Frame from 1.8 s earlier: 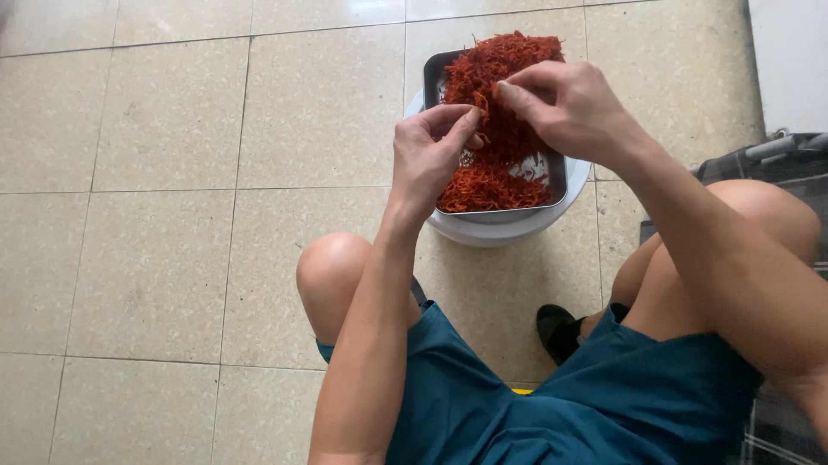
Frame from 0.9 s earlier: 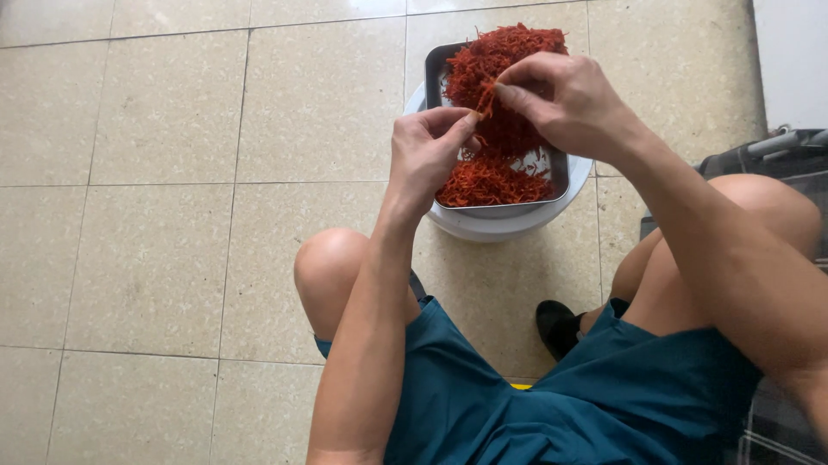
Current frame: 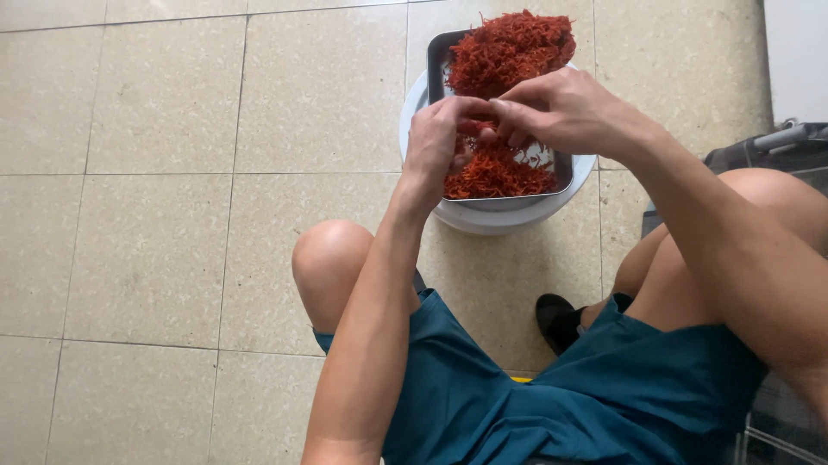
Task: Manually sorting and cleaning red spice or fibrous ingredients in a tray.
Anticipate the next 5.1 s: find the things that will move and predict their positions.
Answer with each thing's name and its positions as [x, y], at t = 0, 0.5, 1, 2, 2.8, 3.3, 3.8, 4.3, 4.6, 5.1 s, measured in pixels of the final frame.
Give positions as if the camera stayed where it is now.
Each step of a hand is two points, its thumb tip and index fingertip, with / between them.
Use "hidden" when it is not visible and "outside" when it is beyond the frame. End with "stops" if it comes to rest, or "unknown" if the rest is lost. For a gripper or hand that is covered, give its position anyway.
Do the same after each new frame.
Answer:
small clump of red shredded strands: [484, 119] [499, 92] [494, 91] [495, 93] [488, 91] [475, 98] [499, 96] [504, 105] [494, 98] [486, 94]
left hand: [466, 104]/[490, 108] [459, 88]/[465, 58] [473, 92]/[481, 56] [486, 92]/[496, 116] [483, 96]/[488, 102] [476, 96]/[481, 107] [494, 104]/[503, 98] [488, 110]/[503, 108] [483, 102]/[494, 96] [475, 99]/[482, 93]
right hand: [500, 112]/[497, 121] [517, 90]/[513, 85] [507, 86]/[505, 84] [506, 89]/[504, 81] [500, 98]/[493, 80] [527, 50]/[527, 53] [507, 91]/[506, 79] [508, 92]/[505, 81] [507, 102]/[501, 91] [518, 94]/[509, 80]

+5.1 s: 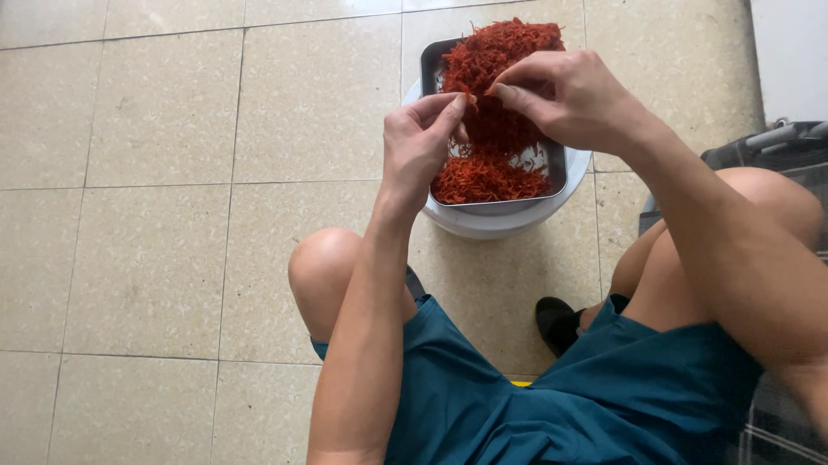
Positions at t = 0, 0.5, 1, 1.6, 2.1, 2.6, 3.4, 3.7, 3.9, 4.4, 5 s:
small clump of red shredded strands: [474, 99] [470, 89] [480, 104] [526, 146] [535, 160] [481, 108] [479, 103] [477, 109] [482, 110] [487, 133] [463, 145]
left hand: [462, 105]/[469, 99] [449, 97]/[459, 89] [479, 114]/[482, 108] [513, 154]/[514, 153] [526, 169]/[530, 157] [464, 120]/[455, 81] [481, 112]/[485, 106] [469, 118]/[475, 112] [477, 121]/[483, 112] [479, 142]/[474, 146] [445, 88]/[481, 98]
right hand: [504, 98]/[495, 85] [504, 98]/[503, 90] [493, 106]/[485, 97] [551, 138]/[543, 125] [546, 157]/[540, 152] [487, 99]/[485, 93] [487, 103]/[484, 98] [514, 94]/[508, 85] [490, 106]/[487, 110] [499, 123]/[505, 114] [483, 145]/[473, 131]

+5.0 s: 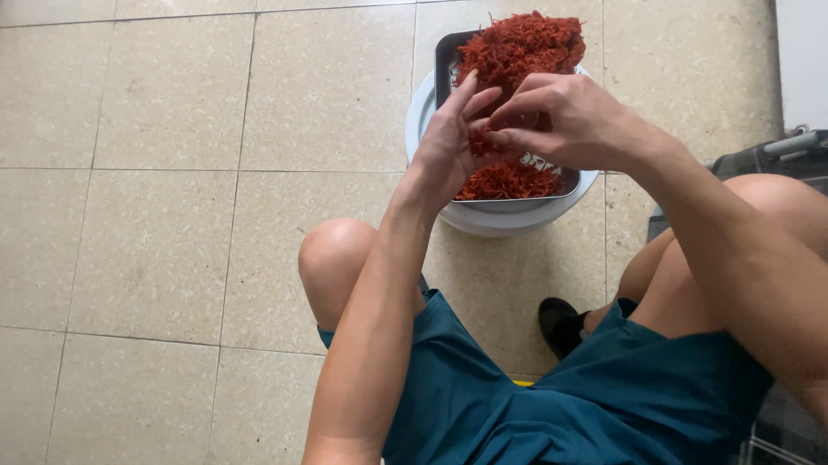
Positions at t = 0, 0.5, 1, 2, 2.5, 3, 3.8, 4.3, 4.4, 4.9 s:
small clump of red shredded strands: [481, 139] [512, 102] [499, 104] [502, 81] [474, 92] [502, 93] [503, 92] [515, 92] [519, 95] [497, 107]
left hand: [467, 79]/[502, 92] [495, 107]/[497, 88] [489, 110]/[482, 82] [501, 97]/[508, 88] [467, 98]/[470, 89] [498, 107]/[504, 100] [499, 111]/[501, 104] [505, 107]/[503, 82] [508, 107]/[515, 93] [488, 117]/[496, 110]
right hand: [502, 140]/[493, 126] [524, 89]/[527, 83] [525, 95]/[531, 86] [515, 82]/[512, 90] [545, 44]/[540, 58] [510, 100]/[507, 85] [525, 80]/[520, 72] [524, 79]/[524, 82] [522, 80]/[521, 81] [550, 52]/[546, 55]

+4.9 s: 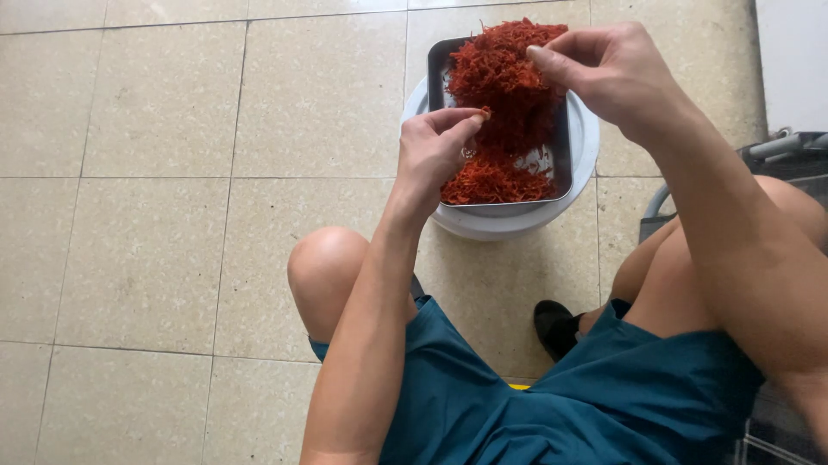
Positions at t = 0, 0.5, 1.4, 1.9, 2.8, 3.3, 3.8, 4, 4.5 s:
small clump of red shredded strands: [485, 112] [496, 114] [502, 106] [496, 104] [474, 109] [489, 99] stops
left hand: [477, 122]/[485, 115] [488, 117]/[484, 124] [496, 120]/[495, 99] [485, 117]/[482, 92] [462, 110]/[473, 94] [484, 111]/[488, 99] stops
right hand: [536, 58]/[533, 61] [509, 114]/[513, 104] [505, 97]/[506, 93] [514, 93]/[510, 89] [518, 88]/[518, 84] [504, 102]/[500, 91] [516, 76]/[521, 73] [515, 104]/[504, 87] [506, 113]/[498, 102]

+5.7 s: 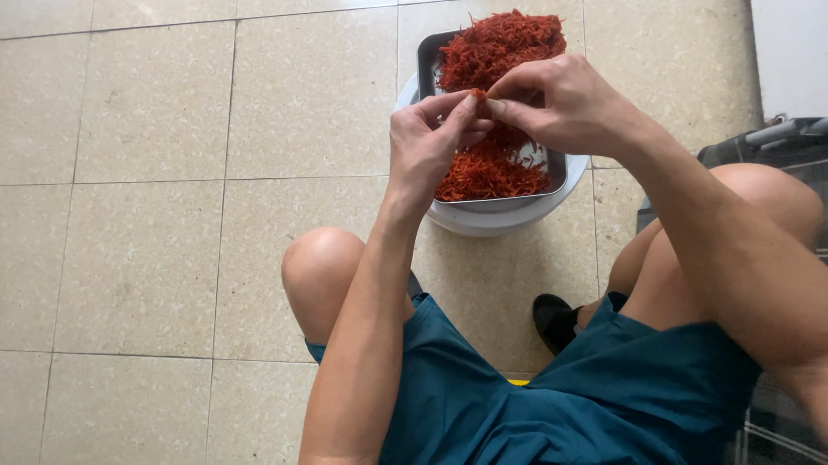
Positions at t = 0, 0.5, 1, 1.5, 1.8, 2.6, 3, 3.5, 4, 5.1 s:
left hand: [476, 105]/[478, 95] [472, 107]/[470, 98] [484, 114]/[484, 105] [471, 109]/[460, 72] [476, 116]/[466, 77] [478, 107]/[482, 101] [469, 105]/[472, 99] [484, 111]/[488, 102] [485, 112]/[494, 106] [465, 95]/[479, 93]
right hand: [497, 109]/[489, 98] [496, 108]/[490, 105] [494, 105]/[484, 82] [496, 103]/[487, 88] [495, 95]/[487, 85] [494, 101]/[486, 93] [502, 98]/[496, 90] [511, 89]/[505, 111] [489, 82]/[495, 93] [494, 98]/[485, 80]

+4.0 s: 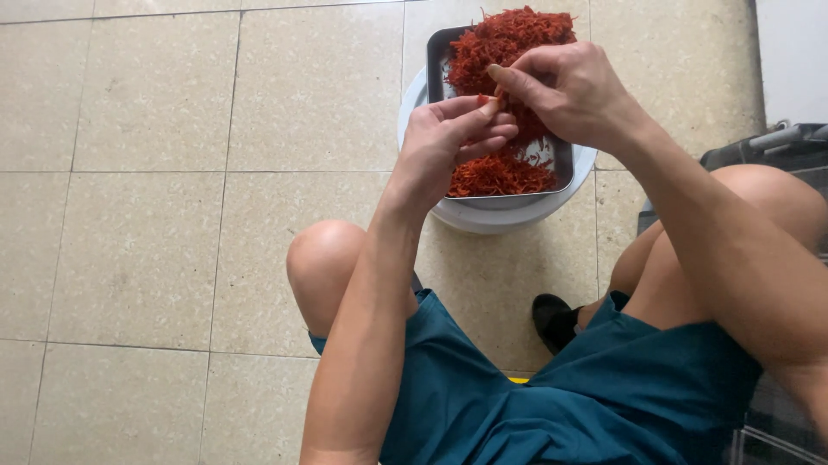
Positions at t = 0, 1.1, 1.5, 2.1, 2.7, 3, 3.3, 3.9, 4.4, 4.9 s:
small clump of red shredded strands: [492, 98] [480, 86] [486, 88] [489, 79] [471, 261] [480, 268] [461, 260] [502, 213] [582, 154] [553, 159]
left hand: [490, 109]/[499, 103] [471, 92]/[485, 90] [480, 100]/[488, 92] [466, 92]/[471, 88] [465, 259]/[467, 266] [471, 274]/[473, 281] [452, 266]/[460, 267] [491, 213]/[504, 222] [566, 138]/[596, 155] [536, 131]/[564, 162]
right hand: [496, 79]/[501, 90] [501, 95]/[492, 78] [502, 92]/[489, 82] [515, 74]/[512, 69] [484, 262]/[487, 261] [482, 266]/[467, 257] [463, 253]/[454, 266] [512, 210]/[501, 210] [599, 156]/[584, 154] [568, 164]/[557, 159]

